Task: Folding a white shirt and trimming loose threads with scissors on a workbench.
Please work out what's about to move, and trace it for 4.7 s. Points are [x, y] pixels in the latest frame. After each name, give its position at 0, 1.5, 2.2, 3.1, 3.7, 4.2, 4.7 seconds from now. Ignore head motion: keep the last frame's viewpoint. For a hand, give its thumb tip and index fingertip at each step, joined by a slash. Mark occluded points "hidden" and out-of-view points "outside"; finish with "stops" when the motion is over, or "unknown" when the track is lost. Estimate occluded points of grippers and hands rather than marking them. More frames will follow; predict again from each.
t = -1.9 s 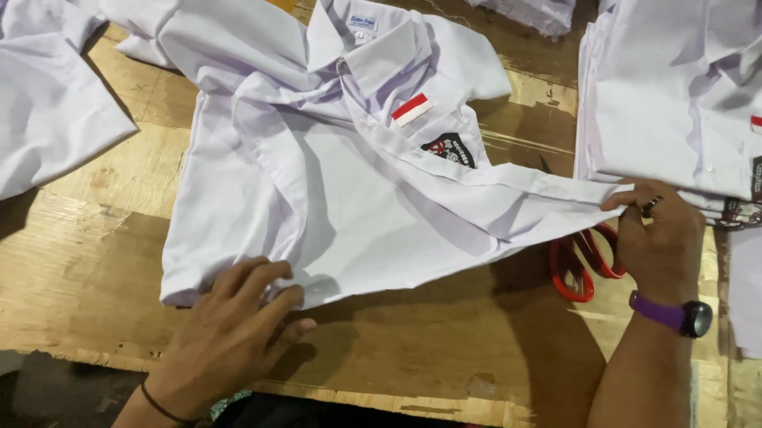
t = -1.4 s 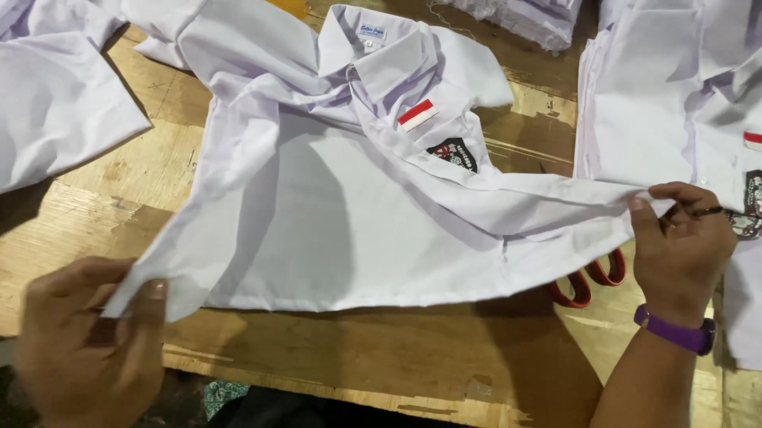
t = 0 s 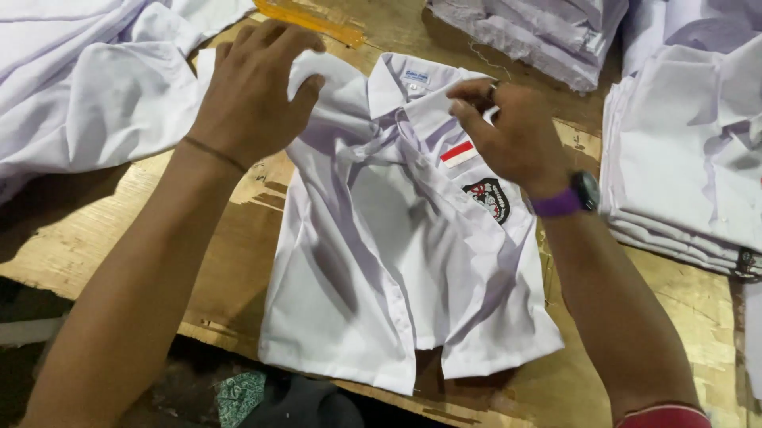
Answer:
white short-sleeved shirt with badge and flag patch: [399, 220] [450, 215] [461, 220] [444, 238] [443, 245] [445, 250] [441, 252]
left hand: [315, 82]/[316, 54] [351, 103]/[360, 107] [247, 134]/[265, 117] [309, 217]/[315, 173] [308, 224]/[317, 172] [315, 234]/[328, 189] [307, 239]/[324, 196]
right hand: [455, 103]/[448, 98] [692, 38]/outside [654, 100]/[733, 35] [527, 170]/[537, 143] [508, 207]/[511, 200] [519, 192]/[515, 165] [508, 175]/[510, 168]

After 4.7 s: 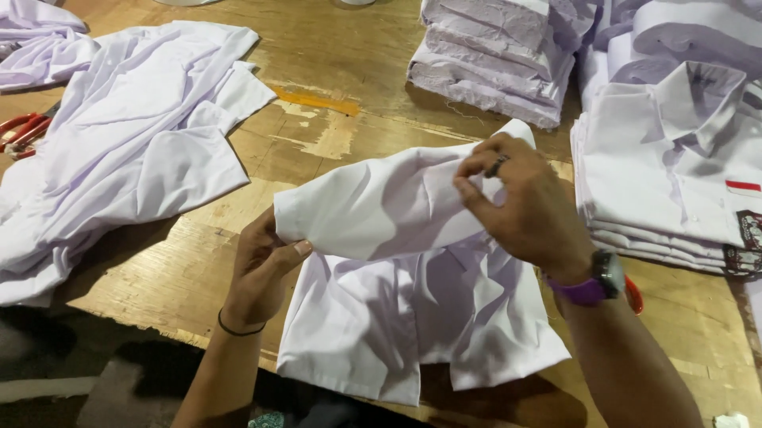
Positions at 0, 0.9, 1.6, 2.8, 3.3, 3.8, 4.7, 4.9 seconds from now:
white short-sleeved shirt with badge and flag patch: [414, 250] [424, 224] [418, 216] [411, 213] [424, 223] [424, 237] [418, 293] [417, 293]
left hand: [306, 244]/[319, 213] [284, 212]/[278, 165] [256, 153]/[187, 141] [427, 263]/[456, 242] [459, 398]/[467, 384] [394, 423]/[411, 422] [387, 219]/[394, 222] [364, 218]/[372, 221]
right hand: [459, 184]/[460, 180] [589, 125]/[570, 150] [489, 133]/[483, 99] [449, 82]/[426, 57] [497, 44]/[505, 43] [454, 104]/[448, 71] [434, 218]/[437, 209] [438, 212]/[446, 210]

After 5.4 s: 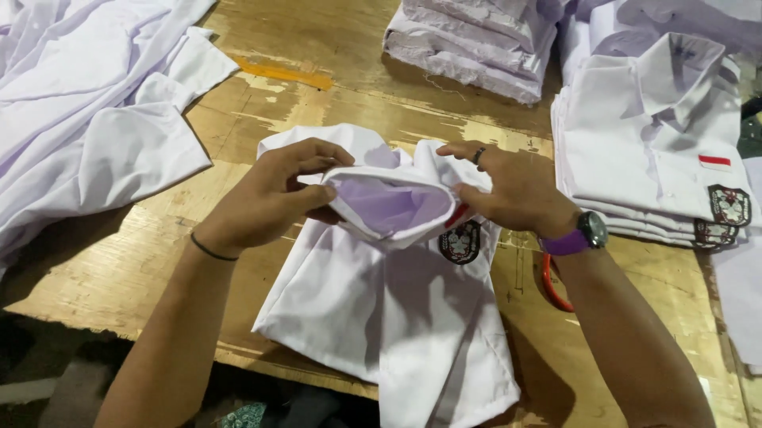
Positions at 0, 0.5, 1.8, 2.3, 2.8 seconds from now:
white short-sleeved shirt with badge and flag patch: [393, 267] [391, 269] hidden hidden [424, 165]
left hand: [329, 190]/[353, 163] [307, 187]/[313, 177] unknown
right hand: [459, 181]/[441, 146] [452, 160]/[443, 153] unknown

